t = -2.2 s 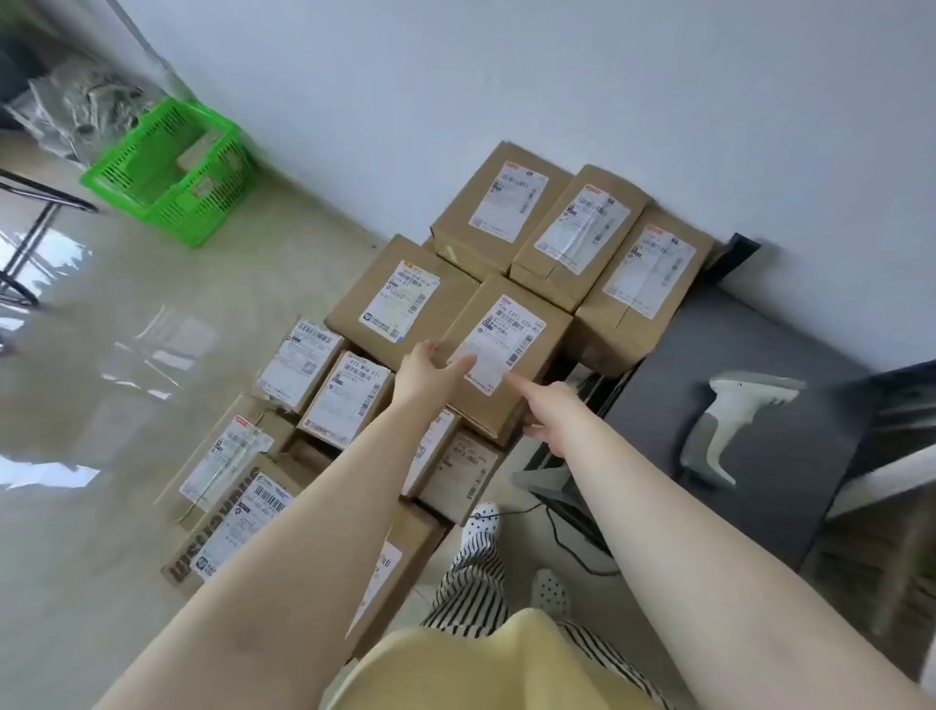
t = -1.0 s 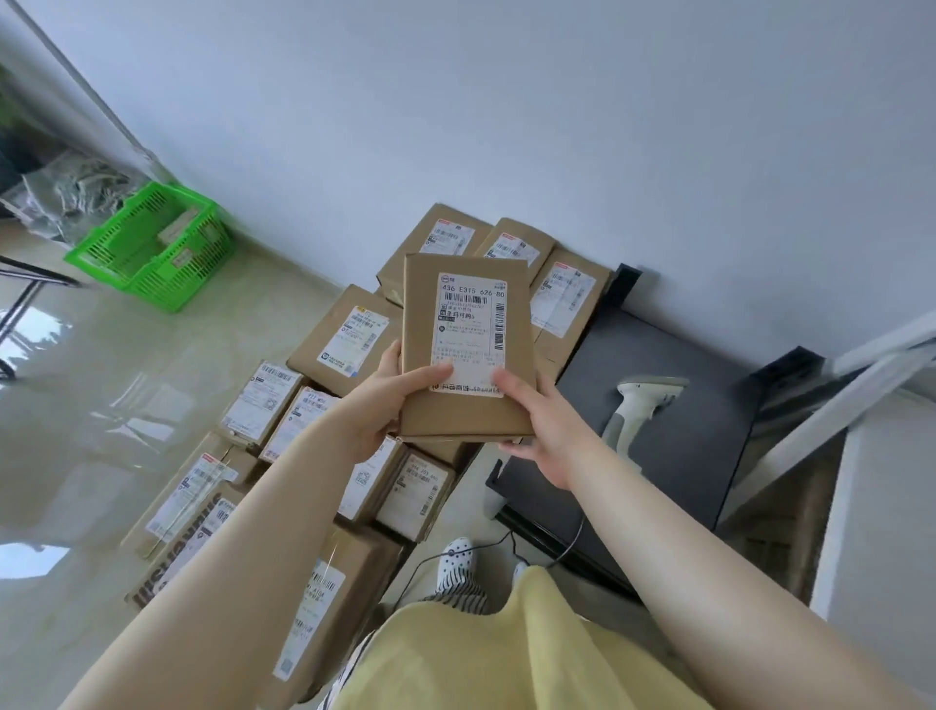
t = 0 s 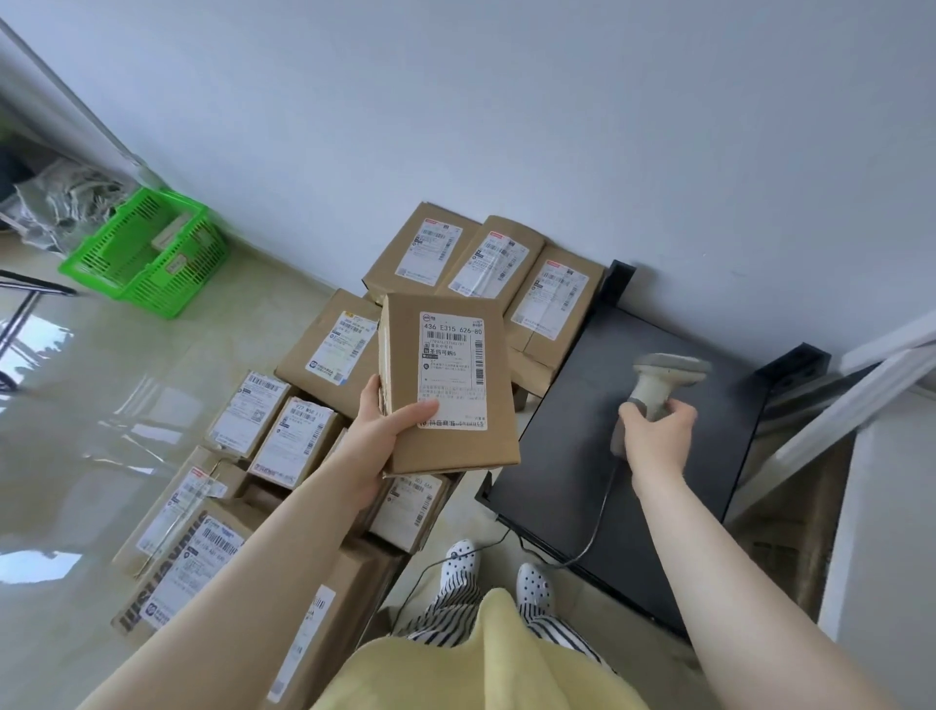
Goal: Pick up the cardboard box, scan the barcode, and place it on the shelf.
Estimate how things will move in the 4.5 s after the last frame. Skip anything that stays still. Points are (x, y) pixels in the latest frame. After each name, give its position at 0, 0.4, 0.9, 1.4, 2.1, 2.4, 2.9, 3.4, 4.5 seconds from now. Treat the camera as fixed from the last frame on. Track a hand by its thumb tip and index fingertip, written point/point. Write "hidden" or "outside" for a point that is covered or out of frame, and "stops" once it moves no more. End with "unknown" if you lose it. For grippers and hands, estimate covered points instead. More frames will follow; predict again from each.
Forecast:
wide cardboard box with white label: (448, 382) (452, 369) (441, 376) (443, 369) (436, 370) (433, 360) (455, 376) (463, 381) outside
grey handheld barcode scanner: (651, 395) (558, 360) (507, 377) (530, 363) (555, 394) (597, 369) (661, 422) (647, 421) (680, 675)
left hand: (438, 408)/(396, 368) (450, 398)/(394, 353) (454, 407)/(395, 355) (433, 402)/(389, 354) (418, 400)/(401, 348) (418, 390)/(390, 344) (441, 405)/(425, 362) (452, 418)/(430, 374) outside
right hand: (628, 406)/(659, 403) (560, 356)/(531, 364) (506, 367)/(477, 383) (523, 348)/(511, 372) (551, 400)/(549, 403) (588, 363)/(585, 375) (644, 416)/(666, 429) (627, 425)/(653, 432) outside

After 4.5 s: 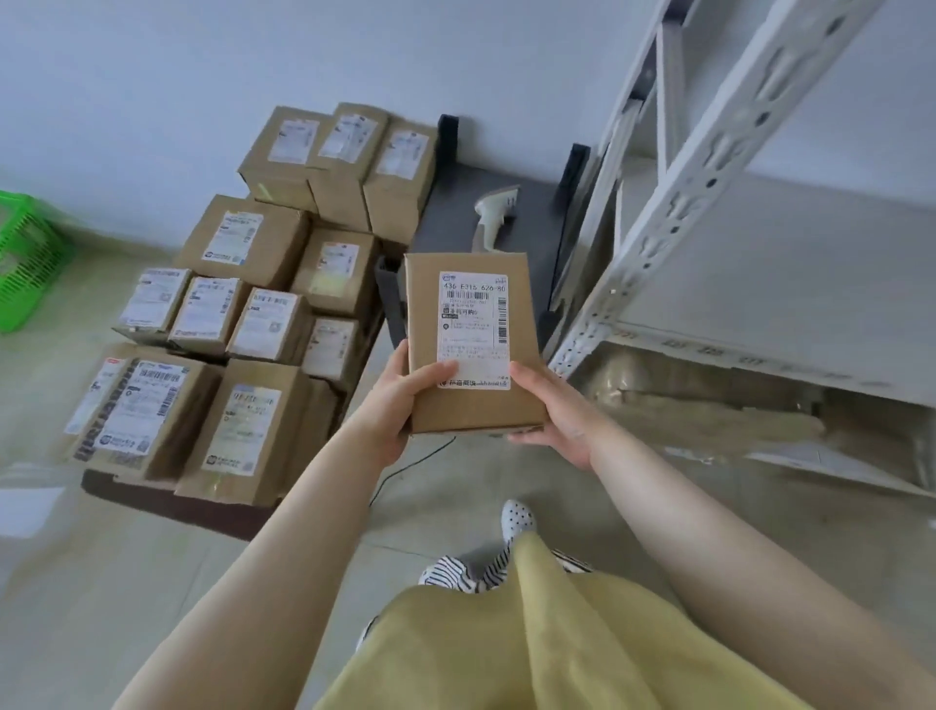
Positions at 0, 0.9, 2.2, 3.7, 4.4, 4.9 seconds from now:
wide cardboard box with white label: (472, 343) outside outside outside outside outside
left hand: (460, 368)/(446, 339) outside outside outside outside outside
right hand: (502, 362)/(503, 361) outside outside outside outside outside

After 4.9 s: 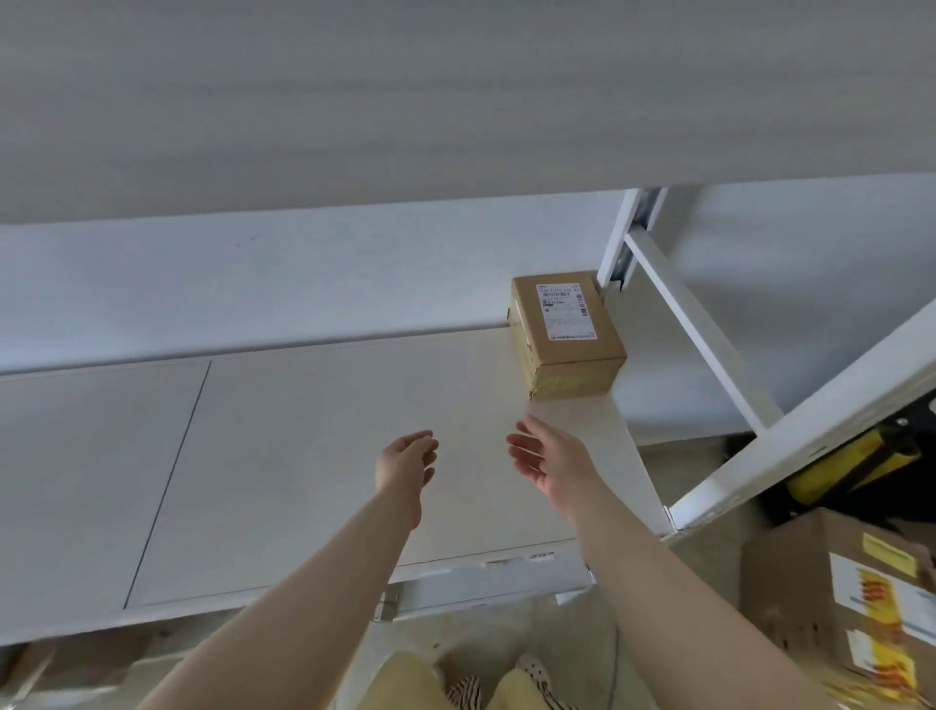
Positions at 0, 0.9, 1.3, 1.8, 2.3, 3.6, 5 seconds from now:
left hand: (428, 445)/(434, 439) outside outside outside outside outside outside
right hand: (522, 418)/(515, 431) (22, 697)/(17, 703) outside outside outside outside outside

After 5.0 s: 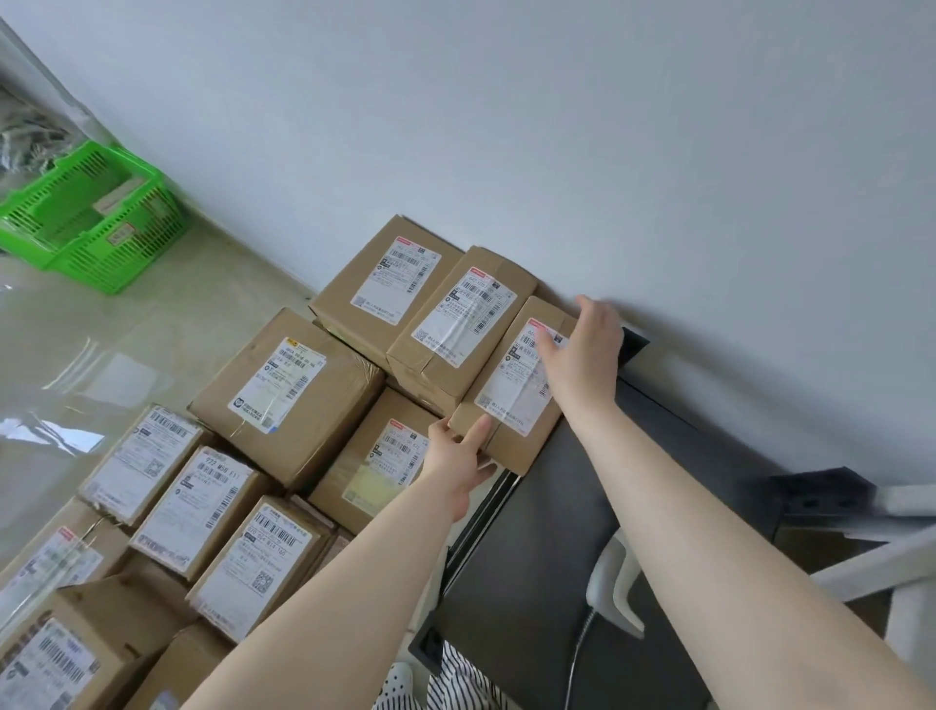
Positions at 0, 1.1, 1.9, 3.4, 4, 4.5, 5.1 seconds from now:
narrow cardboard box with red-marked label: (518, 384) (531, 436) (540, 514) (462, 456) (432, 466) (454, 445) (452, 434)
grey handheld barcode scanner: (614, 578) (614, 578) (614, 578) (663, 618) (574, 609) (521, 570) (548, 544)
left hand: (489, 420)/(464, 422) (486, 515)/(463, 502) (528, 632)/(512, 528) (420, 601)/(411, 462) (384, 616)/(383, 470) (429, 608)/(399, 450) (424, 587)/(393, 439)
right hand: (539, 329)/(577, 305) (528, 326)/(538, 313) (559, 426)/(562, 416) (697, 700)/(649, 615) outside/(576, 613) (515, 589)/(476, 580) (539, 554)/(513, 552)

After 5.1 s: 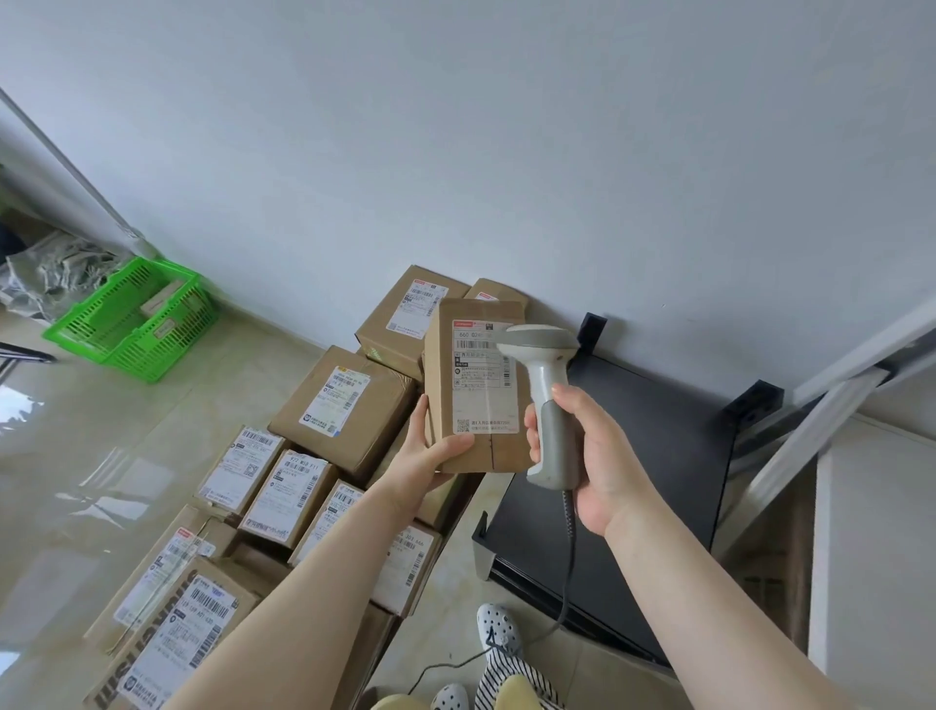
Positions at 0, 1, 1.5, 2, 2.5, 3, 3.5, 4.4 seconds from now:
narrow cardboard box with red-marked label: (481, 385) (508, 375) (498, 369) (549, 687) outside outside outside outside
grey handheld barcode scanner: (550, 395) (630, 453) (635, 447) stops
left hand: (482, 444)/(443, 391) (517, 432)/(477, 385) (510, 485)/(468, 404) outside outside unknown
right hand: (544, 390)/(531, 399) (614, 454)/(645, 466) (574, 419)/(567, 408) outside outside unknown

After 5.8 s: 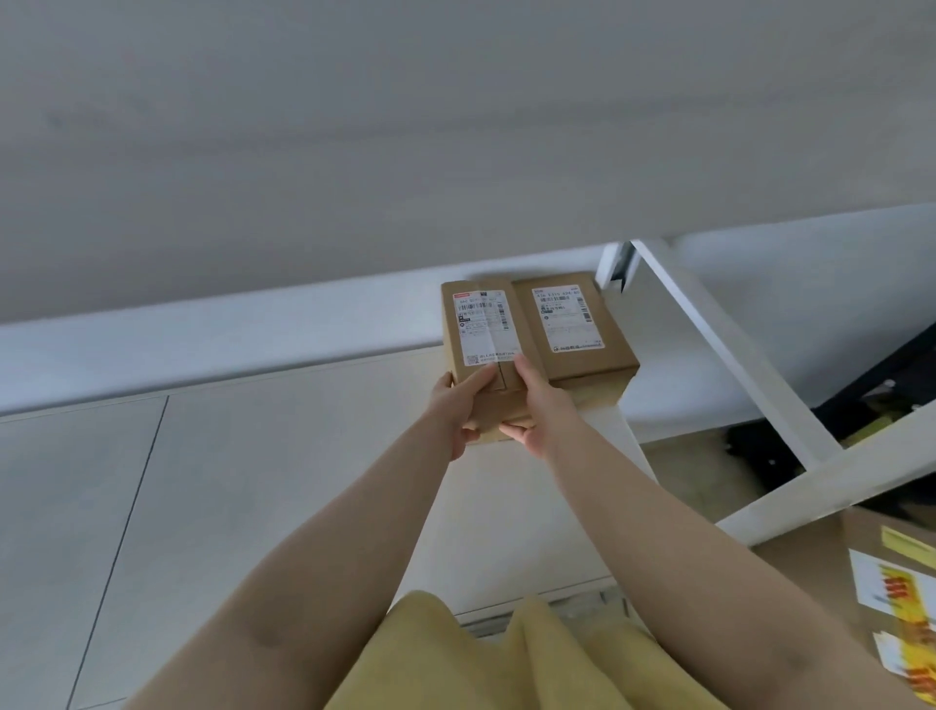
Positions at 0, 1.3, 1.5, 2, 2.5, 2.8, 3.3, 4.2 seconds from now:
left hand: (497, 370)/(485, 374) (425, 414)/(429, 423) (362, 470)/(365, 469) outside outside outside outside outside
right hand: (509, 357)/(511, 376) (486, 414)/(483, 436) (435, 454)/(429, 466) (159, 651)/(158, 656) outside outside outside outside

